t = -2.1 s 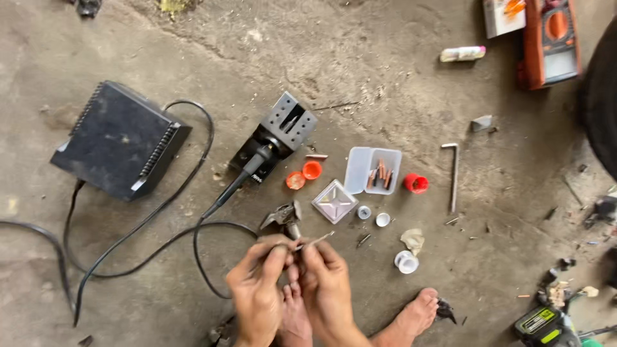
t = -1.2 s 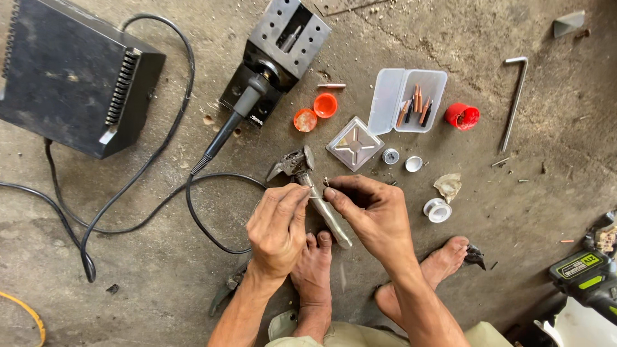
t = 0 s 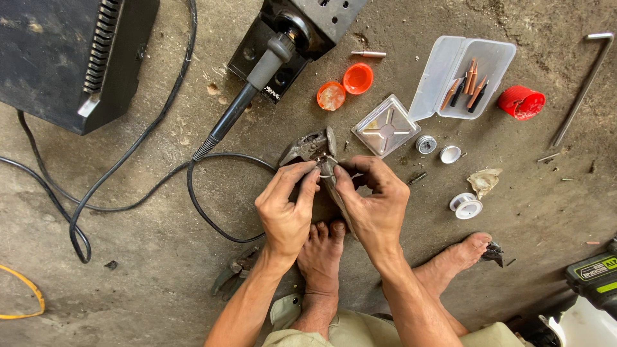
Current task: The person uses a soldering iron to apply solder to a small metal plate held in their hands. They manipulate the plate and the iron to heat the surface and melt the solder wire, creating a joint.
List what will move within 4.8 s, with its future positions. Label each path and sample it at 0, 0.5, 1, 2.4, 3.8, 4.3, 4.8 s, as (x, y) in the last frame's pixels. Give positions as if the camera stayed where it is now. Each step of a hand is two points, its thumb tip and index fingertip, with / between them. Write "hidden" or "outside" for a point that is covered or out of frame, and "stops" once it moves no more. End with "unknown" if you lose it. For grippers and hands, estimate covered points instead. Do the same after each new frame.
soldering iron with grey and black handle: (262, 73) (262, 73) (262, 73) (262, 73) (262, 73) (262, 71) (210, 194)
thin bent piece of silver wire: (327, 169) (329, 169) (328, 164) (345, 172) (388, 140) stops
left hand: (316, 169)/(317, 165) (320, 174)/(320, 166) (324, 172)/(321, 162) (342, 179)/(341, 177) (285, 165)/(282, 148) (255, 99)/(239, 70) (210, 211)/(194, 199)
right hand: (339, 167)/(340, 164) (340, 173)/(339, 166) (339, 164)/(341, 157) (352, 187)/(364, 172) (395, 145)/(396, 138) (396, 141)/(398, 136) (399, 144)/(403, 138)

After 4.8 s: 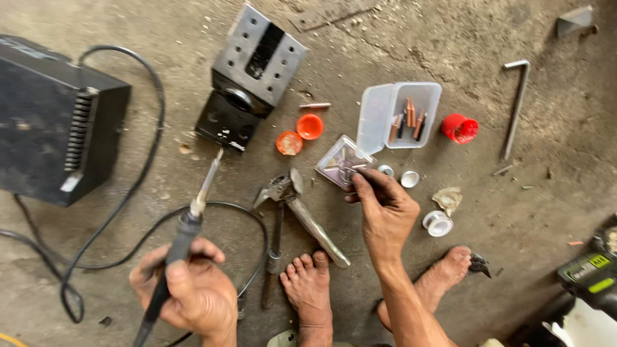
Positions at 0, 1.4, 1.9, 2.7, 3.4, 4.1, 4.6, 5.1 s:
soldering iron with grey and black handle: (181, 245) (286, 222) stops
left hand: (182, 260)/(170, 250) (285, 232)/(278, 216) (289, 232)/(281, 216) (280, 231)/(275, 214) (287, 232)/(280, 216) stops
right hand: (357, 177)/(360, 171) (352, 176)/(354, 171) (347, 177)/(350, 170) (344, 173)/(347, 168) stops

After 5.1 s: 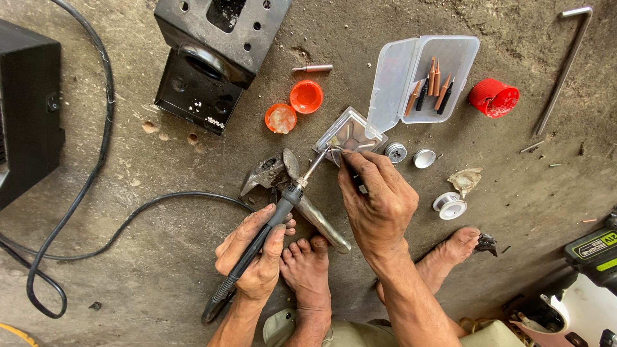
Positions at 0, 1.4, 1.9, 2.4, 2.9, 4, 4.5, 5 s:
soldering iron with grey and black handle: (281, 211) (282, 211) (282, 211) (271, 220) (246, 229) (259, 284) (278, 230) (285, 216)
thin bent piece of silver wire: (337, 151) (339, 151) (338, 151) (339, 151) (339, 167) (370, 256) (350, 159) (347, 152)
left hand: (279, 226)/(271, 209) (281, 225)/(273, 211) (280, 226)/(273, 210) (266, 235)/(259, 217) (241, 250)/(232, 228) (267, 317)/(249, 299) (274, 256)/(271, 232) (284, 239)/(277, 217)
right hand: (345, 158)/(347, 155) (346, 157)/(348, 150) (347, 156)/(348, 152) (346, 155)/(349, 152) (348, 170)/(354, 163) (357, 262)/(342, 256) (360, 166)/(362, 155) (359, 160)/(361, 152)

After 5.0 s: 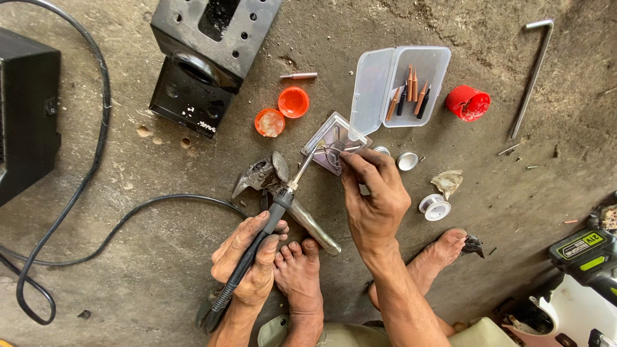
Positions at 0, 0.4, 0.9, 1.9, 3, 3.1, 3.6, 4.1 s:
soldering iron with grey and black handle: (275, 215) (274, 216) (276, 214) (275, 211) (277, 209) (277, 209) (274, 207) (271, 203)
left hand: (273, 236)/(266, 216) (273, 238)/(266, 218) (275, 236)/(268, 216) (272, 229)/(268, 209) (271, 226)/(268, 207) (272, 226)/(268, 207) (268, 223)/(264, 203) (261, 218)/(261, 199)
right hand: (345, 161)/(347, 153) (324, 171)/(349, 147) (332, 160)/(348, 142) stops

